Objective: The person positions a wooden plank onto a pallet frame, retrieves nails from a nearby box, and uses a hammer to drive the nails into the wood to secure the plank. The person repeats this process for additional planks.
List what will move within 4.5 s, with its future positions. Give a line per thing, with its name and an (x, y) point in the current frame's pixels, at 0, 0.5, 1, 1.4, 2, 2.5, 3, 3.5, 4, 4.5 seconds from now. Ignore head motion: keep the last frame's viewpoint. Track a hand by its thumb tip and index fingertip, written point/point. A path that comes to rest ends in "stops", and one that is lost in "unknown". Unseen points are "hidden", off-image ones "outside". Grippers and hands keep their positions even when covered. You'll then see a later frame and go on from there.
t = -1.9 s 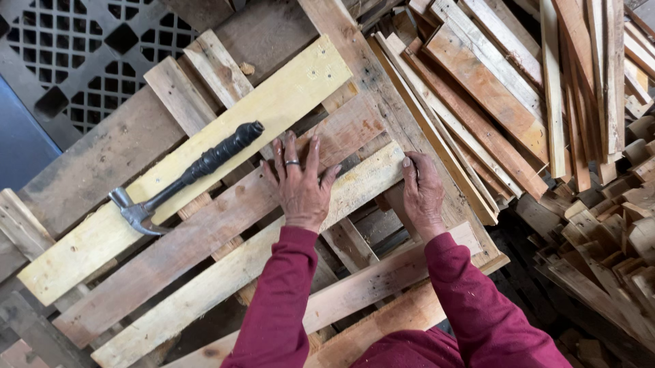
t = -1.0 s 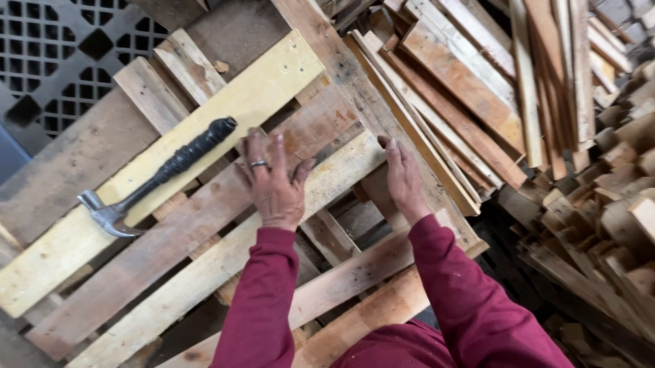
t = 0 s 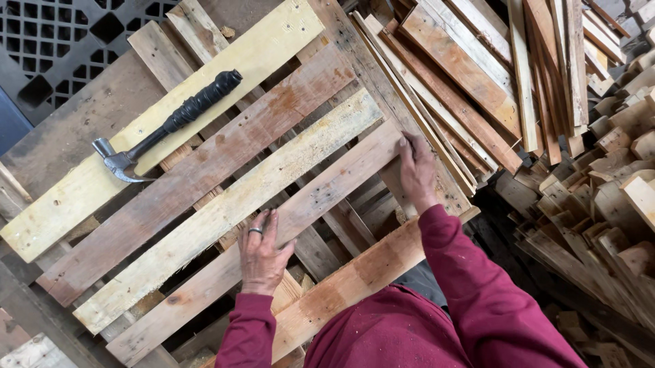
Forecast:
pinkish plank with dark knot: (261, 243) (248, 232) (269, 209) stops
cream saw-marked plank: (414, 100) (414, 100) (414, 100) (414, 100) (392, 88) (436, 88) (333, 129) (309, 237) (296, 250) (286, 255)
left hand: (295, 243)/(275, 210) (273, 229)/(254, 197) (379, 210)/(370, 185) (485, 146)/(479, 137) (420, 188)/(419, 178) (430, 186)/(429, 177) (395, 169)/(378, 156) (286, 263)/(302, 279) (330, 252)/(310, 226) (318, 252)/(301, 230)
right hand: (403, 139)/(401, 137) (383, 132)/(382, 126) (397, 124)/(395, 121) (476, 115)/(461, 118) (432, 122)/(439, 109) (463, 105)/(465, 112) (478, 194)/(480, 179) (368, 214)/(351, 202) (437, 149)/(444, 133) (428, 154)/(427, 145)

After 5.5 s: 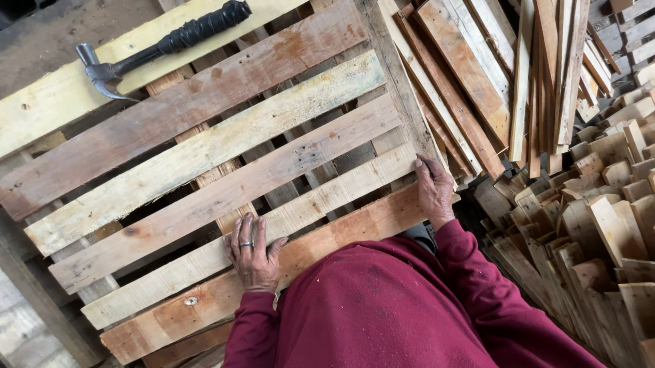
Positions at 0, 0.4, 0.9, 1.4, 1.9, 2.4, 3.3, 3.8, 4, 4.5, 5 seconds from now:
reddish-brown plank: (186, 107) (186, 107) (186, 107) (186, 107) (186, 107) (186, 107) (184, 121) (191, 116) (85, 64) stops
pale yellowish rough plank: (208, 150) (208, 150) (208, 150) (208, 150) (208, 150) (209, 167) (126, 99) stops
pinkish plank with dark knot: (229, 191) (230, 192) (232, 194) (231, 193) (213, 191) stops
left hand: (286, 239)/(265, 218) (296, 184)/(272, 151) (292, 195)/(276, 160) (291, 195)/(276, 162) (289, 151)/(266, 117) (281, 146)/(262, 113) (261, 104)/(239, 73) (256, 89)/(228, 60) (239, 110)/(227, 91) (271, 358)/(315, 358) outside/(262, 303)
right hand: (419, 161)/(416, 154) (397, 112)/(397, 111) (400, 124)/(401, 122) (400, 124)/(401, 123) (390, 90)/(394, 81) (381, 81)/(385, 80) (359, 31)/(364, 30) (347, 90)/(350, 74) (321, 208)/(316, 189) (287, 274)/(290, 268) (270, 249)/(269, 241)

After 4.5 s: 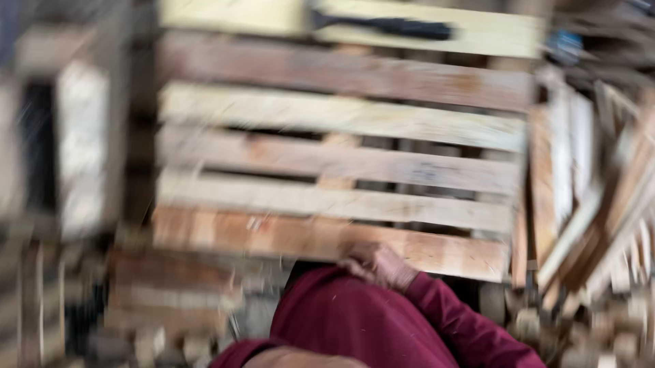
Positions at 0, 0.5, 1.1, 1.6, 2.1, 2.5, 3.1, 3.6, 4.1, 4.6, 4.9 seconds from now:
bunch of dark nails: hidden hidden hidden hidden hidden hidden (19, 134) outside (28, 133) (32, 143) (34, 139)
left hand: (341, 330)/(365, 353) (384, 359)/(396, 279) (173, 226)/(159, 183) outside (7, 183)/(1, 180) outside/(1, 163) outside outside outside/(24, 121) outside/(1, 138) outside/(4, 130)
right hand: (345, 267)/(347, 263) (335, 238)/(336, 231) (238, 183)/(225, 207) outside (23, 183)/(10, 170) (29, 149)/(34, 140) (7, 106)/outside (2, 98)/outside outside/(2, 106) (3, 108)/(17, 107) outside/(10, 114)

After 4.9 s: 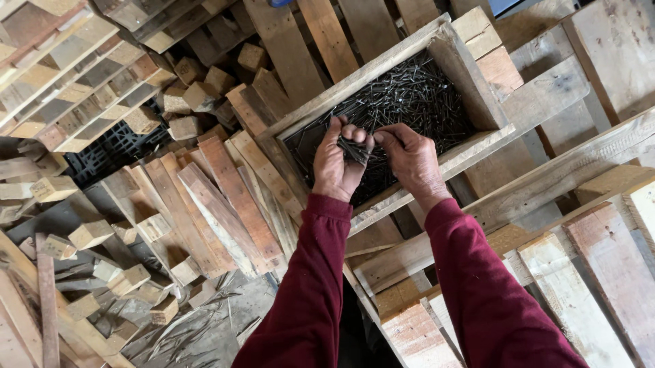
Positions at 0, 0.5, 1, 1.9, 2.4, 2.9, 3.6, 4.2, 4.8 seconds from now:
bunch of dark nails: (354, 151) (363, 167) (515, 337) outside outside outside outside outside outside
left hand: (330, 114)/(343, 118) (328, 120)/(345, 138) (517, 282)/(533, 312) outside outside outside outside outside outside
right hand: (374, 127)/(372, 125) (379, 171)/(380, 166) outside outside outside outside outside outside outside

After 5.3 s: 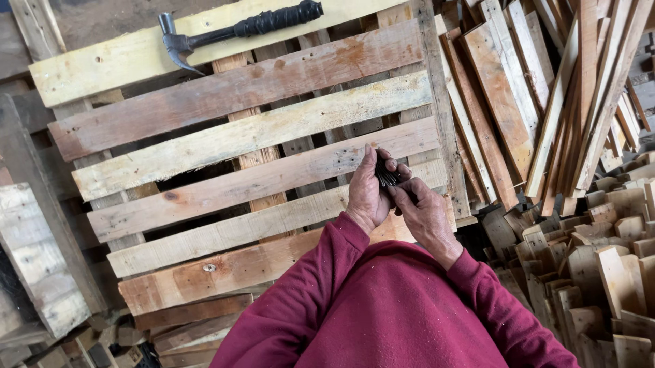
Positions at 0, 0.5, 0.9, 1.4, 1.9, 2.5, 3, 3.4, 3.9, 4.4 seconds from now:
claw hammer with black grip: (233, 31) (233, 31) (233, 31) (233, 31) (233, 31) (233, 31) (233, 31) (231, 19) (353, 80) (463, 121)
bunch of dark nails: (386, 174) (390, 172) (393, 176) (394, 163) (395, 167) (396, 177) (355, 154) (304, 131) (314, 125) (382, 36)
left hand: (363, 146)/(381, 157) (373, 145)/(389, 156) (386, 143)/(403, 160) (387, 138)/(398, 137) (384, 142)/(400, 143) (397, 141)/(419, 167) (344, 127)/(361, 131) (297, 115)/(301, 102) (311, 117)/(310, 117) (401, 29)/(399, 33)
right hand: (395, 192)/(398, 195) (393, 190)/(398, 183) (410, 191)/(413, 190) (406, 183)/(409, 178) (404, 188)/(404, 189) (428, 210)/(429, 210) (362, 117)/(362, 106) (250, 34)/outside (357, 109)/(364, 115) (450, 161)/(452, 166)

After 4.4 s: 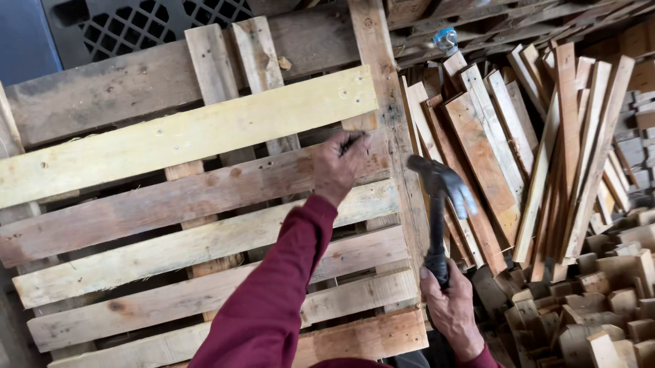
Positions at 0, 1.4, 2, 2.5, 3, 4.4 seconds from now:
claw hammer with black grip: (437, 225) (413, 216) (410, 211) (427, 204) (418, 195) hidden
bunch of dark nails: (348, 145) (344, 139) (349, 140) (348, 138) (353, 139) (314, 124)
left hand: (366, 142)/(366, 141) (362, 131)/(359, 127) (367, 133)/(364, 130) (366, 130)/(366, 127) (374, 134)/(369, 131) (320, 108)/(324, 112)
right hand: (423, 271)/(426, 272) (409, 246)/(418, 248) (410, 242)/(416, 248) (415, 231)/(417, 237) (413, 231)/(414, 240) outside/(609, 259)

